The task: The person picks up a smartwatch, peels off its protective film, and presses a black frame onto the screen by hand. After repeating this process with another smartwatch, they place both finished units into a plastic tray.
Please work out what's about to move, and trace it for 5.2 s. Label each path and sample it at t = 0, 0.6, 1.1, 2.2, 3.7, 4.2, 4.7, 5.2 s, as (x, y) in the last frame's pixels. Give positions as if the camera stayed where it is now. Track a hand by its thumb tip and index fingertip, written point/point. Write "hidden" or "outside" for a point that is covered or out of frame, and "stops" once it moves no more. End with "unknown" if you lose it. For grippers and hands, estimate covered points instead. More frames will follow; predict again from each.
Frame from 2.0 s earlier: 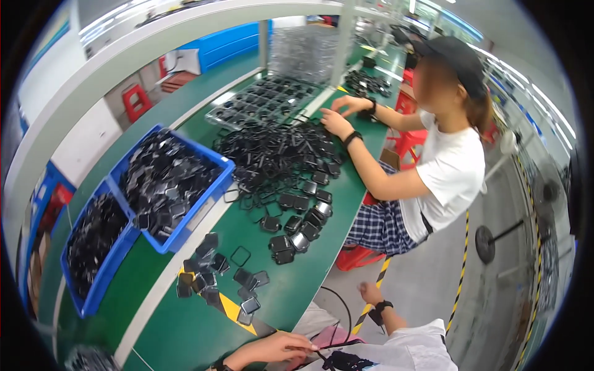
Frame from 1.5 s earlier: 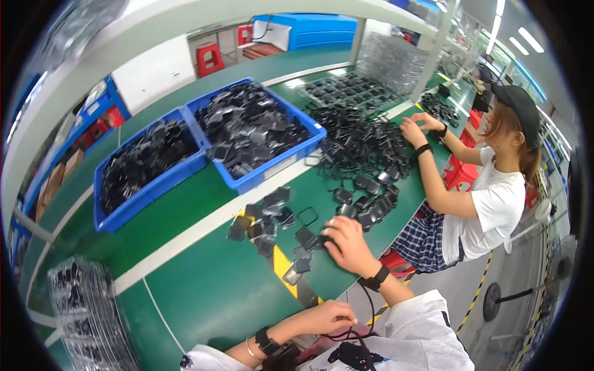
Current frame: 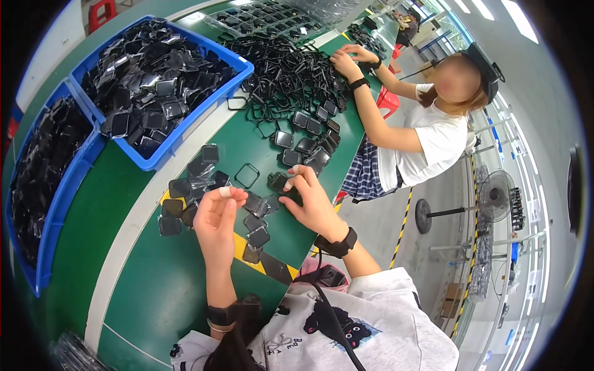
black smartwatch body: (279, 183) (215, 185) (212, 189) (248, 196) (253, 211) (178, 238) (159, 274) (159, 274)
black smartwatch body: hidden hidden hidden hidden (291, 159) (291, 159) (278, 175) (225, 199)
dark square screen cover: (257, 204) (252, 198) (255, 197) (266, 195) (257, 210) hidden hidden hidden
left hand: (233, 200)/(234, 189) (232, 201)/(215, 177) (224, 203)/(202, 178) (255, 215)/(245, 180) (252, 211)/(248, 207) (175, 238)/(171, 230) (203, 218)/(192, 201) (225, 207)/(218, 185)
right hand: (285, 198)/(290, 183) (252, 211)/(258, 199) (261, 214)/(264, 184) (268, 205)/(269, 188) (257, 222)/(264, 205) (283, 188)/(288, 168) (279, 182)/(283, 170) (254, 183)/(249, 173)

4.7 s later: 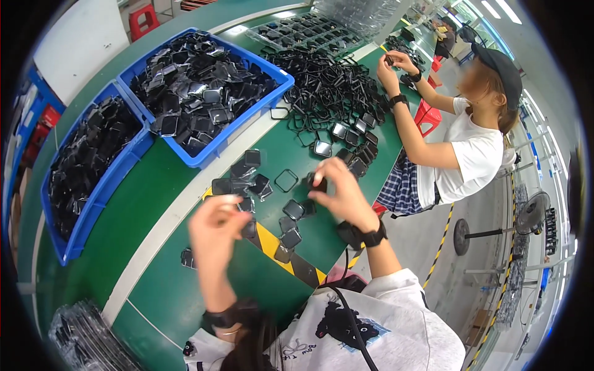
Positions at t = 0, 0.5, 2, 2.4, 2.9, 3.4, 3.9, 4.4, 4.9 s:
black smartwatch body: (316, 183) (264, 199) (264, 199) (274, 201) (280, 203) (295, 210) (291, 206) (292, 207) (296, 213)
dark square screen cover: (293, 210) (293, 210) (297, 213) (302, 218) (305, 217) (302, 214) (302, 224) (306, 217) (298, 213)
left hand: (242, 215)/(234, 199) (264, 207)/(259, 187) (262, 207)/(260, 187) (270, 207)/(268, 188) (277, 213)/(276, 191) (294, 228)/(294, 196) (296, 224)/(289, 192) (294, 224)/(289, 192) (299, 229)/(297, 196)
right hand: (318, 190)/(322, 178) (293, 188)/(289, 178) (297, 222)/(295, 200) (306, 238)/(311, 207) (308, 235)/(315, 207) (303, 217)/(311, 203) (305, 234)/(317, 227) (307, 229)/(318, 218) (303, 213)/(310, 202)

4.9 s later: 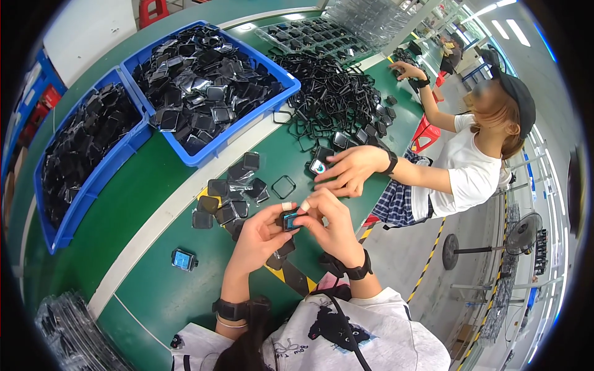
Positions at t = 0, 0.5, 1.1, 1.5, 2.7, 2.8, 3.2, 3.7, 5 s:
black smartwatch body: (291, 221) (289, 219) (288, 222) (274, 234) (220, 257) stops
black smartwatch body: (318, 167) (318, 167) (318, 167) (318, 167) (272, 220) (279, 219) (280, 234) (297, 237) (289, 238)
dark square screen cover: hidden hidden hidden hidden (310, 216) (316, 223) (326, 241) (307, 247) (291, 239)
left hand: (292, 237)/(292, 203) (288, 232)/(285, 207) (282, 224)/(275, 223) (268, 230)/(261, 224) (257, 226)/(260, 209) (262, 225)/(266, 209) (263, 240)/(265, 222) (293, 252)/(287, 226) (293, 249)/(281, 229)
right hand: (297, 221)/(304, 211) (290, 217)/(295, 205) (286, 229)/(293, 218) (297, 218)/(303, 201) (313, 229)/(306, 217) (317, 229)/(312, 219) (333, 244)/(341, 244) (315, 248)/(319, 237) (306, 245)/(298, 221)

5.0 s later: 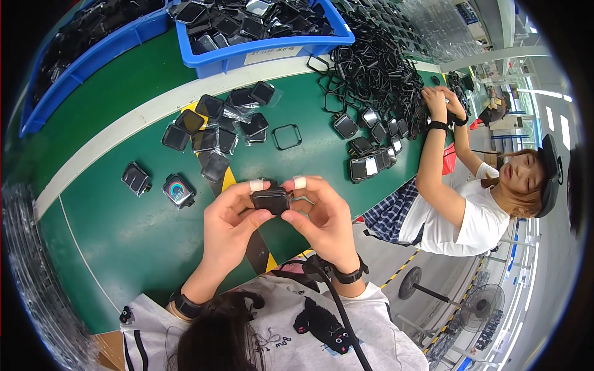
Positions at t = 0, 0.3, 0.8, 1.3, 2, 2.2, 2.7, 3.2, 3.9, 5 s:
black smartwatch body: (270, 198) (267, 202) (272, 213) (272, 224) (269, 215) (267, 215) (289, 228) (210, 209) hidden hidden
black smartwatch body: (358, 169) (358, 169) (358, 169) (358, 169) (358, 169) (358, 169) (358, 169) (358, 170) (233, 195) (237, 206)
dark square screen cover: (271, 201) (267, 203) (272, 213) (272, 224) (269, 215) (267, 214) (289, 228) hidden hidden hidden
dark square screen cover: hidden (266, 187) (266, 187) (266, 187) (266, 187) (266, 187) (266, 187) (266, 187) (266, 191) (281, 231)
left hand: (268, 213)/(264, 183) (264, 213)/(263, 190) (263, 217)/(266, 203) (267, 224)/(268, 215) (257, 217)/(257, 209) (261, 218)/(252, 211) (277, 229)/(275, 234) (199, 205)/(192, 194) (226, 203)/(223, 176) (220, 194)/(220, 160)
right hand: (286, 215)/(289, 182) (279, 217)/(280, 188) (279, 223)/(286, 207) (273, 228)/(282, 218) (274, 220)/(275, 205) (276, 222)/(277, 209) (279, 230)/(289, 215) (353, 177)/(362, 159) (268, 209)/(269, 172) (287, 241)/(294, 239)

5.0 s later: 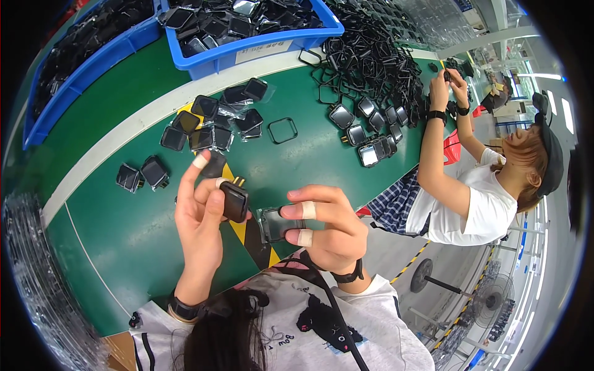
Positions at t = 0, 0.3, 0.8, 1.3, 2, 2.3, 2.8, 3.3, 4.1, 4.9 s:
black smartwatch body: hidden (189, 206) (189, 206) (189, 206) (189, 206) (189, 206) (189, 206) (189, 206) (187, 199) (176, 217)
black smartwatch body: (233, 201) (250, 202) (270, 203) (267, 205) (265, 202) (263, 205) (263, 207) (271, 222) (271, 203) (270, 205)
dark square screen cover: (278, 224) (275, 217) (274, 206) (271, 207) (268, 204) (265, 206) (264, 207) (272, 223) hidden hidden
left hand: (215, 190)/(216, 157) (259, 196)/(250, 169) (273, 222)/(268, 180) (275, 226)/(266, 183) (274, 225)/(267, 181) (272, 225)/(265, 183) (261, 216)/(257, 191) (268, 223)/(262, 212) (211, 237)/(206, 202) (195, 240)/(188, 213)
right hand: (285, 234)/(291, 231) (284, 221)/(291, 206) (280, 213)/(284, 191) (278, 211)/(279, 195) (277, 210)/(276, 196) (272, 209)/(269, 194) (275, 219)/(274, 197) (271, 226)/(278, 212) (276, 201)/(280, 188) (331, 134)/(331, 108)

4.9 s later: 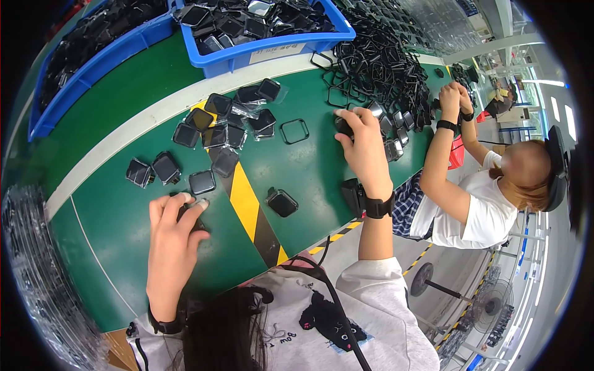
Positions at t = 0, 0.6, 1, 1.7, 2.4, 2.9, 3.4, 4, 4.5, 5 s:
black smartwatch body: (188, 213) (165, 206) stops
black smartwatch body: (344, 124) (328, 144) (259, 180) (227, 169) (224, 186) (236, 184) (250, 189) (264, 200) (270, 209) (267, 217)
dark square screen cover: hidden hidden hidden (273, 151) (296, 191) (295, 202) (294, 270) (267, 203) (271, 209) (268, 216)
left hand: (204, 237)/(199, 210) (231, 229)/(213, 200) (256, 183)/(254, 157) (227, 178)/(220, 152) (231, 188)/(219, 156) (235, 191)/(229, 159) (252, 209)/(249, 171) (270, 221)/(264, 179) (263, 216)/(259, 199) (260, 221)/(256, 217)
right hand: (340, 136)/(340, 111) (326, 161)/(325, 129) (286, 177)/(277, 144) (290, 153)/(274, 140) (298, 212)/(307, 213) (304, 219)/(316, 220) (314, 262)/(326, 269) (276, 204)/(277, 186) (270, 213)/(276, 200) (266, 229)/(272, 207)

